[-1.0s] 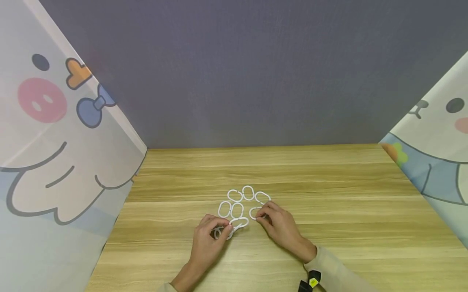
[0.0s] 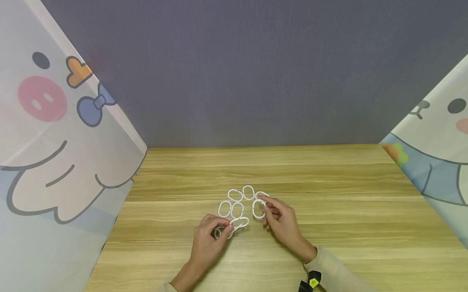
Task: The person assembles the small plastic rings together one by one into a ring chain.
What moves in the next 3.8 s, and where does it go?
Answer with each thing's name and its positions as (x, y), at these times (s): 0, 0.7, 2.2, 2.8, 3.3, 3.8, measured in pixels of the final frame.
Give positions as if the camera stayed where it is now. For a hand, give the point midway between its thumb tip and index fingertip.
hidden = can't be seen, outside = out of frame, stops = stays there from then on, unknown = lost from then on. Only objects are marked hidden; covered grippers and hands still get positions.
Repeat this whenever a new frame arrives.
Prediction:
white oval plastic ring: (259, 209) (255, 214) (253, 219) (252, 216) (249, 217) (244, 221)
right hand: (261, 206) (258, 213) (256, 220) (258, 218) (256, 221) (251, 229)

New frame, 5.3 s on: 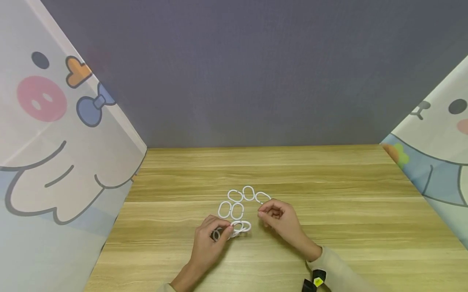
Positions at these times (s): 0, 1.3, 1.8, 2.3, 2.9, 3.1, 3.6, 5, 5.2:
white oval plastic ring: (263, 198) (263, 199) (266, 204) (267, 205) (266, 205) (266, 206) (267, 205) (260, 209) (257, 212)
right hand: (259, 218) (267, 210) (266, 216) (264, 208) (265, 208) (266, 209) (265, 210) (262, 208) (260, 211)

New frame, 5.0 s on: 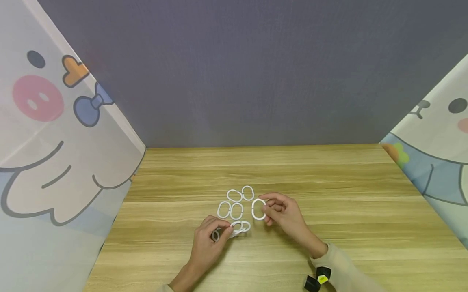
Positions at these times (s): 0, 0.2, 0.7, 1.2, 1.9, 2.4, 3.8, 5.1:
white oval plastic ring: (259, 209) (257, 212) (253, 218) (249, 223) (249, 225) (252, 217) (244, 222) (243, 227)
right hand: (261, 208) (259, 211) (254, 217) (250, 222) (249, 224) (255, 218) (250, 229) (251, 223)

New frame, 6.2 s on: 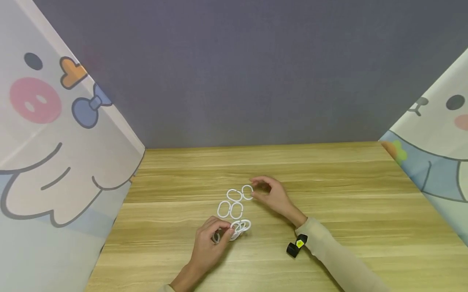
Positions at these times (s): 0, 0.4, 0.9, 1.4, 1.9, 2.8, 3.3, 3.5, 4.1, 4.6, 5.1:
white oval plastic ring: (247, 192) (247, 192) (247, 192) (247, 192) (249, 194) (251, 197) (251, 207) (249, 211) (247, 219) stops
right hand: (250, 190) (248, 190) (248, 190) (246, 192) (247, 193) (251, 198) (251, 211) (250, 216) (247, 224) stops

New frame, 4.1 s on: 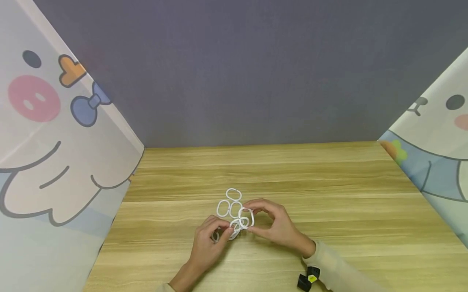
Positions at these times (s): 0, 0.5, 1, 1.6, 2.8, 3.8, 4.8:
white oval plastic ring: (246, 218) (247, 220) (248, 218) (251, 215) (250, 216) (241, 226) (240, 226)
right hand: (247, 223) (246, 227) (246, 226) (252, 217) (256, 211) (246, 227) (246, 207)

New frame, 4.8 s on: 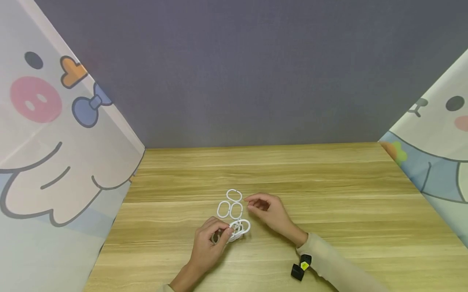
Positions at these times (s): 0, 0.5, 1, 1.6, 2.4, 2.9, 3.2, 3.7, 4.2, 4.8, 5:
white oval plastic ring: (236, 210) (236, 210) (236, 211) (240, 211) (247, 205) (250, 203) (255, 195) (250, 209) (245, 216) stops
right hand: (246, 208) (238, 208) (235, 212) (240, 213) (251, 208) (256, 206) (261, 203) (256, 217) (250, 225) stops

